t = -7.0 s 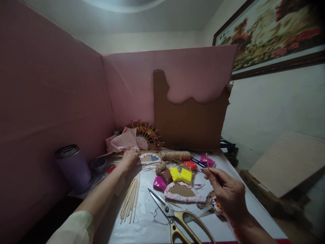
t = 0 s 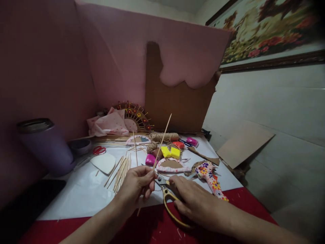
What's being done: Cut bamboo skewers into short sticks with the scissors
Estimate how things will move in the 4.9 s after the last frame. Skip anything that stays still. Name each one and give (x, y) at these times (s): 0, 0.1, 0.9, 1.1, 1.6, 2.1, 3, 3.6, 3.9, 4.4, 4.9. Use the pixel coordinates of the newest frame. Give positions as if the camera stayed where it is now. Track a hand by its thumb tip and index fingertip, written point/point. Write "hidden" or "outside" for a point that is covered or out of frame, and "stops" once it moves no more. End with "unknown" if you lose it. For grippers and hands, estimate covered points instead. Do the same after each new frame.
large gold-handled scissors: (169, 189) (172, 190) (196, 196) (195, 196) (191, 192) (179, 192) (175, 192) (176, 196) (175, 192) (168, 196) (172, 196)
long bamboo skewer: (155, 164) (151, 159) (144, 157) (142, 152) (158, 154) (161, 162) (159, 164) (160, 164) (158, 163) (161, 161) (158, 161)
left hand: (158, 170)/(154, 177) (154, 167)/(151, 174) (143, 164)/(143, 170) (140, 163)/(140, 171) (149, 168)/(147, 183) (154, 174)/(150, 188) (150, 174)/(144, 191) (151, 180)/(143, 193) (152, 175)/(148, 189) (144, 174)/(140, 187) (149, 177)/(145, 186)
right hand: (181, 201)/(171, 192) (182, 198)/(172, 186) (196, 219)/(188, 199) (193, 220)/(187, 199) (191, 221)/(188, 200) (175, 223)/(179, 202) (165, 221)/(175, 205) (170, 220)/(176, 208) (167, 217)/(174, 203) (157, 221)/(168, 207) (161, 223)/(174, 208)

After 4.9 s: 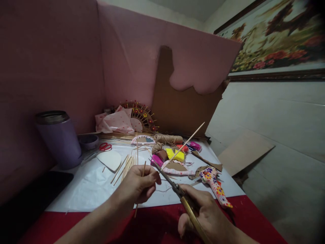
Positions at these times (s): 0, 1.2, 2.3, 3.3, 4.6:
large gold-handled scissors: (182, 197) (182, 202) (164, 183) (168, 181) (168, 181)
long bamboo skewer: (169, 162) (168, 161) (164, 160) (163, 175) (185, 171)
short bamboo stick: (140, 190) (138, 190) hidden hidden (140, 174)
left hand: (160, 177)/(156, 185) (160, 177)/(150, 185) (158, 167)/(154, 179) (158, 180)/(156, 188) (148, 159)/(146, 164)
right hand: (173, 223)/(184, 209) (172, 233)/(173, 201) (169, 178)/(169, 180) (169, 175)/(169, 174) (174, 168)/(171, 171)

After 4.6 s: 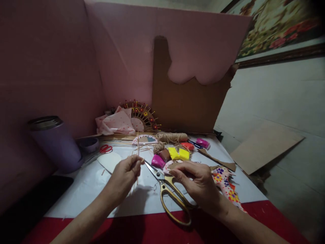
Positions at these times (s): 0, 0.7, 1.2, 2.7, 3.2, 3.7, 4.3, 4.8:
long bamboo skewer: (185, 175) (171, 186) (147, 181) (143, 160) (145, 162) (162, 191) (177, 176) (177, 174)
short bamboo stick: (137, 178) (145, 196) (146, 184) hidden hidden (161, 211) (173, 188) (173, 186)
left hand: (145, 161)/(144, 166) (161, 177)/(161, 185) (150, 162)/(150, 169) (152, 170)/(146, 181) (151, 171)/(146, 183) (173, 203)/(166, 221) (170, 195)/(180, 212) (170, 200)/(178, 216)
right hand: (173, 171)/(170, 175) (165, 193)/(160, 197) (168, 189)/(167, 196) (169, 181)/(166, 188) (168, 183)/(165, 188) (164, 182)/(165, 194) (175, 162)/(176, 170) (174, 162)/(176, 170)

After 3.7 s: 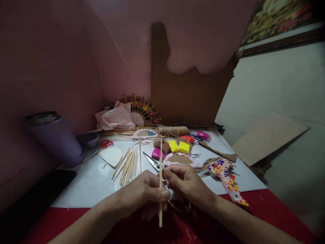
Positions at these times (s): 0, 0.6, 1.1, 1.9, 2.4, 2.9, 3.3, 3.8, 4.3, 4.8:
long bamboo skewer: (161, 182) (175, 167) (176, 165) (177, 161) (178, 161) (179, 159) (180, 159) (178, 162) (168, 177) (163, 189)
short bamboo stick: (160, 200) (171, 178) (171, 177) (171, 173) (172, 175) (173, 173) (172, 172) (173, 174) (164, 194) (157, 208)
left hand: (172, 192)/(165, 209) (168, 185)/(178, 200) (169, 189)/(176, 204) (167, 185)/(175, 194) (166, 177)/(172, 190) (166, 178)/(170, 186) (166, 180)/(170, 180) (168, 182)/(172, 190) (172, 181)/(173, 195) (172, 180)/(172, 191)
right hand: (162, 173)/(164, 184) (173, 154)/(174, 161) (173, 154)/(175, 161) (173, 154)/(178, 164) (175, 152)/(179, 161) (175, 153)/(180, 162) (174, 162)/(177, 172) (175, 152)/(177, 159) (165, 168)/(171, 175) (165, 166)/(172, 173)

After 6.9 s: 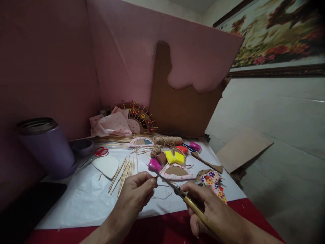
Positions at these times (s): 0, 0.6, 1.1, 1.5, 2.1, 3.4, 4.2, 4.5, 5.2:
large gold-handled scissors: (185, 199) (183, 198) (181, 196) (180, 196) (178, 199) (178, 199) (175, 203) (180, 208) (186, 210)
long bamboo skewer: (154, 180) (155, 180) (154, 180) (154, 180) (153, 180) (153, 179) (149, 177) (151, 186) (155, 184)
left hand: (158, 176)/(155, 189) (158, 177)/(156, 189) (157, 177)/(155, 190) (157, 177)/(155, 189) (156, 178)/(152, 193) (157, 178)/(154, 188) (153, 178)/(146, 189) (154, 197)/(141, 195) (159, 189)/(144, 193)
right hand: (187, 226)/(186, 205) (186, 225)/(183, 205) (179, 220)/(181, 205) (180, 221)/(181, 204) (174, 221)/(180, 208) (171, 219)/(179, 207) (164, 223)/(174, 205) (174, 234)/(179, 208) (175, 242)/(184, 213)

